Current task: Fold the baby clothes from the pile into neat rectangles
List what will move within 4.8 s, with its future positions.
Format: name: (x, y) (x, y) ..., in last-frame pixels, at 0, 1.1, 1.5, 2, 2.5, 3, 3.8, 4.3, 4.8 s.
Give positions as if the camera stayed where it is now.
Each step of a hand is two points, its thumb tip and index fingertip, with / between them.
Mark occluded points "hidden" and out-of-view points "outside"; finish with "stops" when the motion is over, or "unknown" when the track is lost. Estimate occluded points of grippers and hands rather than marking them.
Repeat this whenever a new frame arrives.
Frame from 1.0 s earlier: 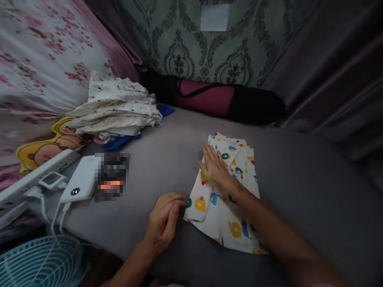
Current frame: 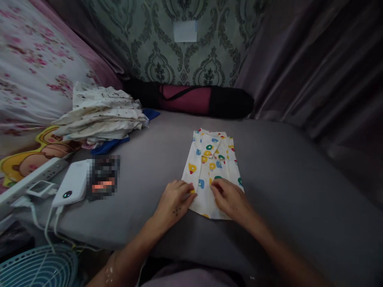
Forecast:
white baby shirt with colorful letters: (212, 171) (216, 176) (215, 177) (214, 180) (215, 173) stops
left hand: (194, 194)/(192, 192) (196, 190)/(199, 181) (204, 197)/(203, 181) (209, 214)/(204, 187) (191, 211)/(199, 193) (210, 195)/(208, 178) (200, 219)/(209, 195) (181, 190)/(196, 186) (183, 186)/(197, 182)
right hand: (211, 189)/(208, 188) (213, 149)/(217, 156) (217, 144)/(217, 144) (187, 155)/(190, 145) (203, 162)/(201, 149) (224, 185)/(223, 170) (225, 225)/(214, 204) (254, 196)/(238, 187) (250, 194)/(236, 187)

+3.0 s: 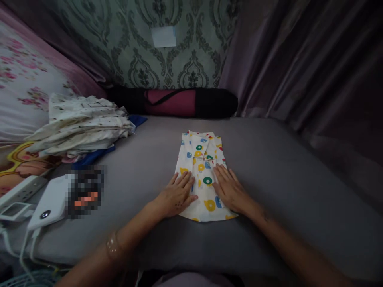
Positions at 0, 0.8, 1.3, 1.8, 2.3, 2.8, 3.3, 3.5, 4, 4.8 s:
white baby shirt with colorful letters: (203, 175) (203, 176) (203, 175) (203, 175) (203, 175) (203, 159) (202, 159) (202, 158) stops
left hand: (199, 197)/(197, 179) (189, 223)/(196, 198) (169, 195)/(184, 189) (172, 191)/(185, 185) (177, 195)/(188, 190) (182, 169)/(179, 175) (177, 168)/(175, 163) (178, 168)/(179, 161) (185, 178)/(187, 168) (175, 171)/(178, 165)
right hand: (213, 185)/(212, 170) (214, 226)/(202, 205) (242, 193)/(227, 186) (238, 191)/(225, 186) (232, 196)/(221, 192) (225, 171)/(227, 180) (228, 171)/(230, 171) (224, 169)/(220, 160) (212, 174)/(215, 161) (190, 174)/(187, 161)

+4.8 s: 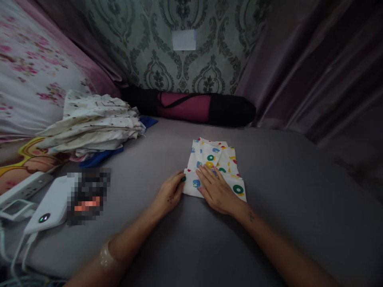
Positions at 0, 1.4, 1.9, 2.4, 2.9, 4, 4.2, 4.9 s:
white baby shirt with colorful letters: (214, 169) (213, 171) (213, 171) (215, 169) (215, 168) (218, 182) stops
left hand: (183, 183)/(187, 176) (192, 199)/(198, 186) (192, 196)/(198, 190) (197, 191)/(198, 183) (184, 182)/(197, 177) (197, 167)/(198, 169) (196, 165)/(197, 166) (194, 167)/(193, 165)
right hand: (200, 189)/(197, 173) (218, 177)/(220, 163) (225, 190)/(226, 172) (239, 194)/(230, 178) (244, 191)/(232, 179) (245, 176)/(240, 180) (243, 177)/(239, 180) (243, 177)/(243, 181)

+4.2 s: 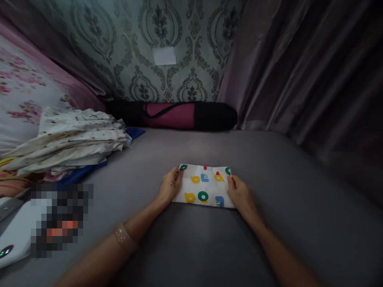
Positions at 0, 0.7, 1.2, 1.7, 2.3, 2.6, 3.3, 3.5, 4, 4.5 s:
left hand: (182, 171)/(184, 173) (181, 173)/(180, 171) (180, 175)/(178, 168) (176, 175)/(176, 173) (194, 189)/(191, 174) (192, 188)/(191, 174) (176, 173)/(181, 166) (169, 171)/(174, 164) (169, 168)/(174, 165) (185, 178)/(188, 170)
right hand: (229, 178)/(227, 182) (230, 179)/(231, 183) (231, 180)/(234, 184) (235, 182)/(237, 183) (208, 183)/(213, 171) (208, 181)/(212, 171) (190, 182)/(194, 169) (179, 181)/(182, 167) (170, 190)/(172, 175) (188, 185)/(192, 172)

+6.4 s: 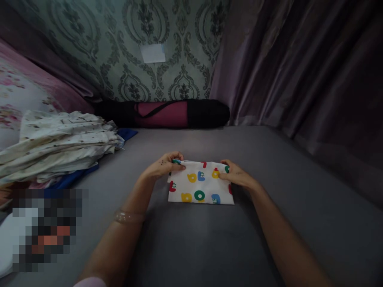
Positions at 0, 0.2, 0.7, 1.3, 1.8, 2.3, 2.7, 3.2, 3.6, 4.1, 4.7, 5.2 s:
white baby shirt with colorful letters: (200, 183) (200, 176) (197, 180) (190, 181) (186, 182) (187, 180) (189, 180) (187, 182) (189, 180) (196, 181) (206, 189) (295, 194)
left hand: (186, 168)/(182, 162) (184, 162)/(183, 154) (180, 188)/(186, 184) (178, 168)/(180, 168) (173, 166)/(175, 166) (167, 160)/(169, 160) (165, 159)/(167, 159) (166, 163)/(168, 163) (173, 171)/(174, 170) (193, 171)/(197, 165) (216, 180)/(236, 172) (256, 157)/(250, 158)
right hand: (220, 175)/(218, 167) (222, 170)/(219, 166) (230, 191)/(221, 191) (202, 174)/(207, 163) (188, 175)/(192, 163) (174, 172)/(181, 160) (171, 178)/(175, 164) (160, 187)/(163, 173) (185, 204)/(179, 194) (220, 182)/(226, 188) (218, 181)/(223, 179) (292, 150)/(286, 149)

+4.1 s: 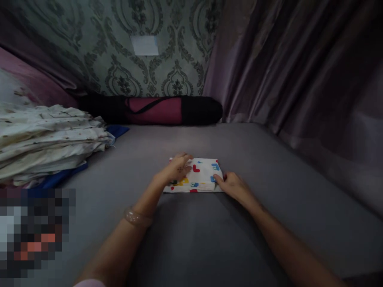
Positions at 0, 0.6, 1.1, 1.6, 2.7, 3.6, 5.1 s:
white baby shirt with colorful letters: (195, 175) (204, 181) (279, 174) (267, 168) (266, 147) (271, 147) (279, 146)
left hand: (190, 167)/(194, 161) (212, 173)/(231, 166) (253, 149)/(247, 151) (249, 144)/(246, 143) (240, 159)/(239, 154) (239, 160)/(241, 156) (229, 151)/(230, 149)
right hand: (216, 175)/(221, 181) (214, 175)/(219, 172) (283, 141)/(277, 141) (285, 172)/(259, 170) (287, 149)/(288, 148) (292, 148)/(293, 146) (229, 156)/(229, 149)

